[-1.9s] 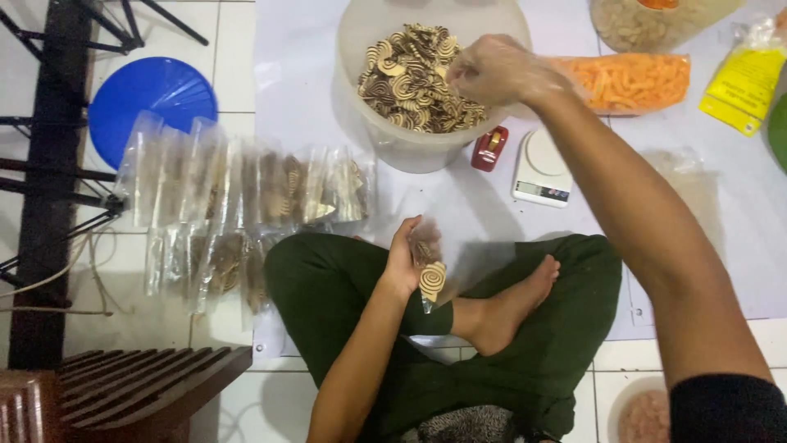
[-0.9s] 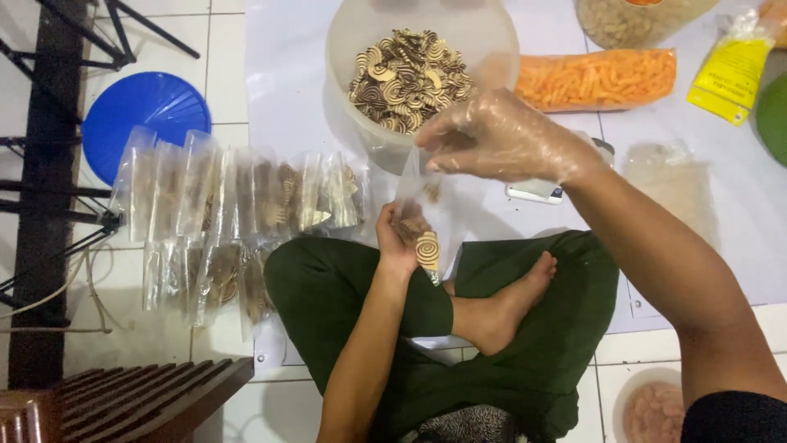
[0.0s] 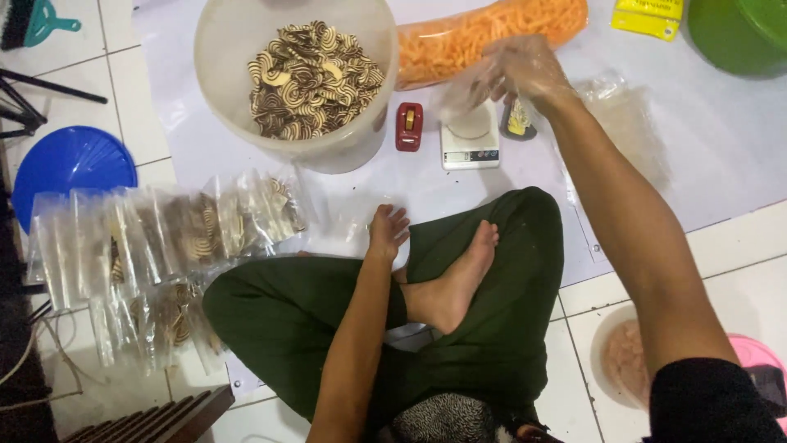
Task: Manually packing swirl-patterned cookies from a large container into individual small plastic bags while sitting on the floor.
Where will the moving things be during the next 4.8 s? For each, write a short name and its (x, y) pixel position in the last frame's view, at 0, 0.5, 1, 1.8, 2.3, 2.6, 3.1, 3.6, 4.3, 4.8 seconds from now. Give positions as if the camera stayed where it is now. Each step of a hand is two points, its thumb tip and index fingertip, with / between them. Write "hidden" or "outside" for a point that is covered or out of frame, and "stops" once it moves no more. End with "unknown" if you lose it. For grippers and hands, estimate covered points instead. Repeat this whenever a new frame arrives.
small clear plastic bag of swirl cookies: (467, 94) (470, 113) (470, 113) (470, 113) (470, 113) (470, 113) (470, 113) (472, 115) (370, 230) (341, 237)
left hand: (387, 206)/(395, 205) (390, 203)/(391, 206) (390, 204)/(393, 208) (391, 203)/(395, 205) (391, 203)/(393, 205) (391, 203)/(394, 206) (391, 203)/(396, 206) (395, 201)/(401, 205) (371, 203)/(393, 199) (300, 219)/(318, 209)
right hand: (501, 64)/(486, 55) (501, 140)/(485, 136) (493, 168)/(501, 121) (503, 148)/(506, 144) (502, 146)/(505, 142) (501, 151)/(507, 141) (486, 185)/(485, 122) (481, 143)/(477, 139) (371, 196)/(370, 197) (282, 83)/(287, 80)

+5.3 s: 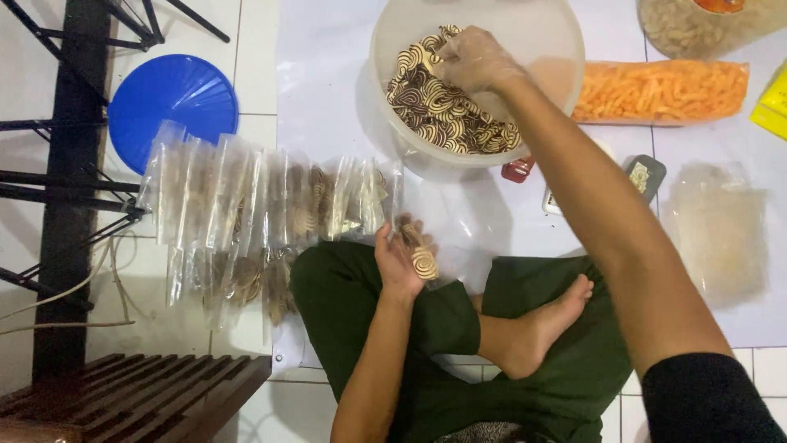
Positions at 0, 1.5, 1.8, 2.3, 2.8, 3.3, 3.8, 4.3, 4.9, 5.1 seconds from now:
small clear plastic bag of swirl cookies: (425, 251) (559, 252) (605, 308) (576, 336) (583, 372) (545, 342) (508, 288) (514, 274) (514, 264) (511, 268)
left hand: (388, 225)/(403, 219) (518, 272)/(507, 245) (565, 354)/(555, 274) (600, 369)/(602, 356) (615, 417)/(638, 403) (535, 367)/(558, 365) (476, 289)/(497, 290) (502, 297)/(517, 286) (494, 269)/(515, 270) (486, 273)/(516, 275)
right hand: (441, 79)/(433, 69) (700, 268)/(673, 250) (710, 331)/(671, 313) (700, 366)/(683, 343) (705, 406)/(706, 395) (647, 370)/(638, 357) (575, 290)/(562, 284) (592, 288)/(579, 274) (598, 264)/(590, 257) (601, 261)/(590, 256)

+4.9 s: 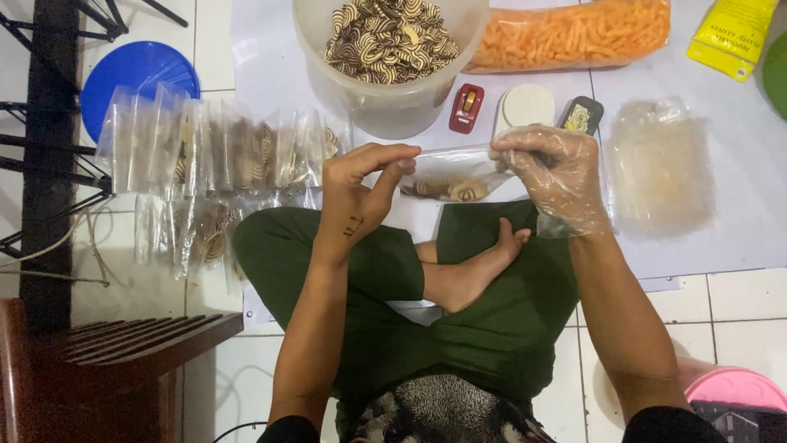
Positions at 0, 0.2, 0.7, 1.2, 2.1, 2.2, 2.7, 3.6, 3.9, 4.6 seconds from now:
small clear plastic bag of swirl cookies: (448, 180) (445, 184) (444, 178) (445, 176) (447, 175) (449, 171) (449, 176) (445, 176) (455, 191) (456, 200)
left hand: (405, 156)/(419, 151) (398, 160)/(419, 154) (403, 150)/(411, 138) (401, 161)/(412, 148) (402, 160)/(411, 143) (408, 163)/(412, 142) (400, 151)/(413, 144) (404, 151)/(415, 145) (436, 170)/(441, 162) (425, 169)/(443, 159)
right hand: (504, 154)/(495, 147) (508, 153)/(496, 147) (497, 154)/(495, 142) (503, 171)/(497, 153) (504, 168)/(501, 153) (504, 167)/(501, 153) (507, 159)/(505, 154) (499, 164)/(500, 156) (479, 170)/(475, 169) (506, 183)/(500, 169)

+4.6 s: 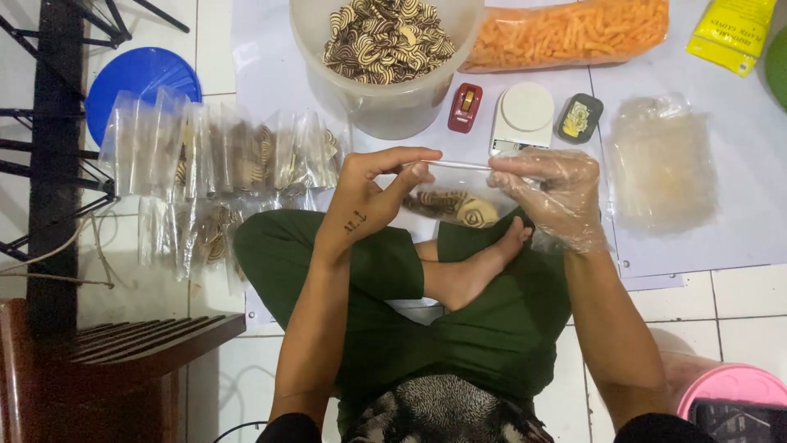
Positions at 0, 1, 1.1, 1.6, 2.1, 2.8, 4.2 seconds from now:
left hand: (421, 167)/(439, 157) (420, 169)/(438, 157) (419, 168)/(436, 156) (413, 175)/(429, 160) (414, 165)/(426, 156) (411, 175)/(420, 161) (421, 156)/(431, 158)
right hand: (503, 180)/(496, 166) (504, 175)/(498, 157) (505, 172)/(498, 159) (500, 184)/(495, 169) (497, 173)/(494, 166) (506, 185)/(496, 179) (464, 189)/(454, 187)

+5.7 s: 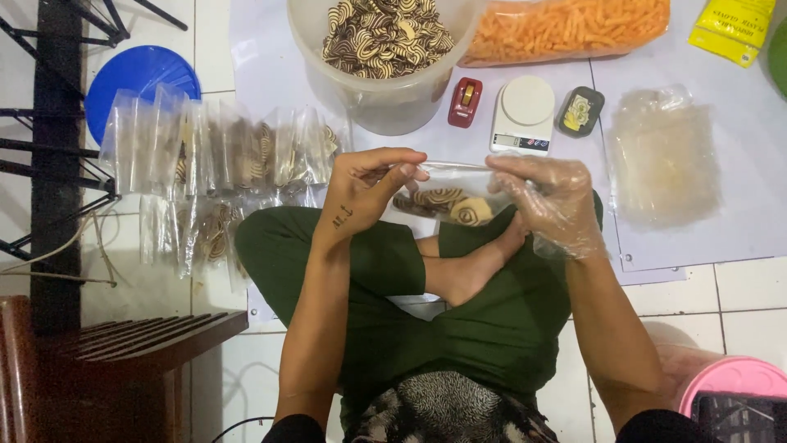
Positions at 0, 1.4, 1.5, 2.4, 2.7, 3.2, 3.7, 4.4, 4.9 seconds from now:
small clear plastic bag of swirl cookies: (448, 197) (467, 179) (466, 175) (475, 208) (488, 211) (520, 197) (529, 189) (526, 178) (495, 197)
left hand: (411, 168)/(425, 158) (424, 169)/(428, 149) (430, 171)/(436, 160) (449, 177)/(451, 186) (469, 196)/(473, 156) (490, 185)/(496, 186) (502, 173)/(512, 177) (503, 168)/(511, 170) (482, 187)/(489, 191)
right hand: (500, 185)/(491, 169) (524, 163)/(520, 158) (518, 174)/(510, 156) (494, 198)/(487, 199) (507, 211)/(499, 202) (678, 171)/(683, 153) (669, 239)/(676, 244) (636, 184)/(675, 193) (512, 202)/(504, 186)

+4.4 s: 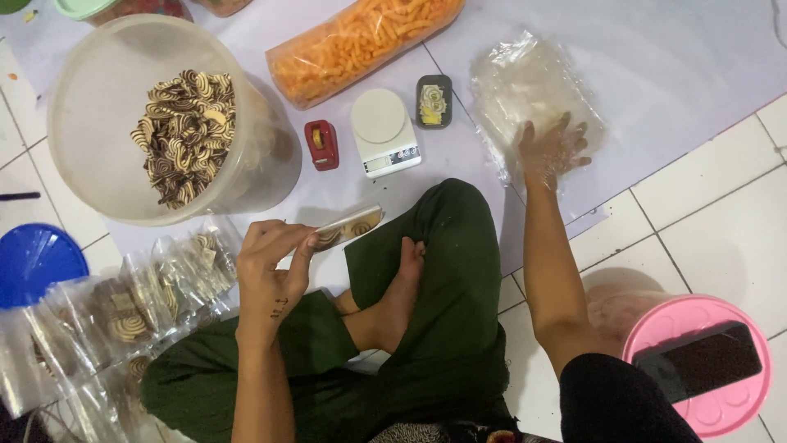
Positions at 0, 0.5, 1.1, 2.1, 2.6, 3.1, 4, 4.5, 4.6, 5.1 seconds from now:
small clear plastic bag of swirl cookies: (346, 229) (341, 247) (348, 197) (383, 214) (375, 213) (362, 225) (356, 224) stops
red tape dispenser: (321, 144) (321, 144) (321, 144) (321, 144) (302, 144) (286, 144) (280, 140) (303, 140) stops
left hand: (314, 231)/(324, 230) (327, 240)/(334, 242) (382, 238)/(380, 210) (316, 158)/(315, 156) (319, 154)/(325, 155) (312, 156)/(321, 156) (309, 156)/(317, 158) (322, 159)/(328, 161) stops
right hand: (533, 120)/(574, 112) (355, 249)/(347, 230) (374, 173)/(370, 182) (398, 195)/(398, 203) (383, 204)/(379, 208) (370, 213)/(367, 215) (364, 214)/(360, 217) stops

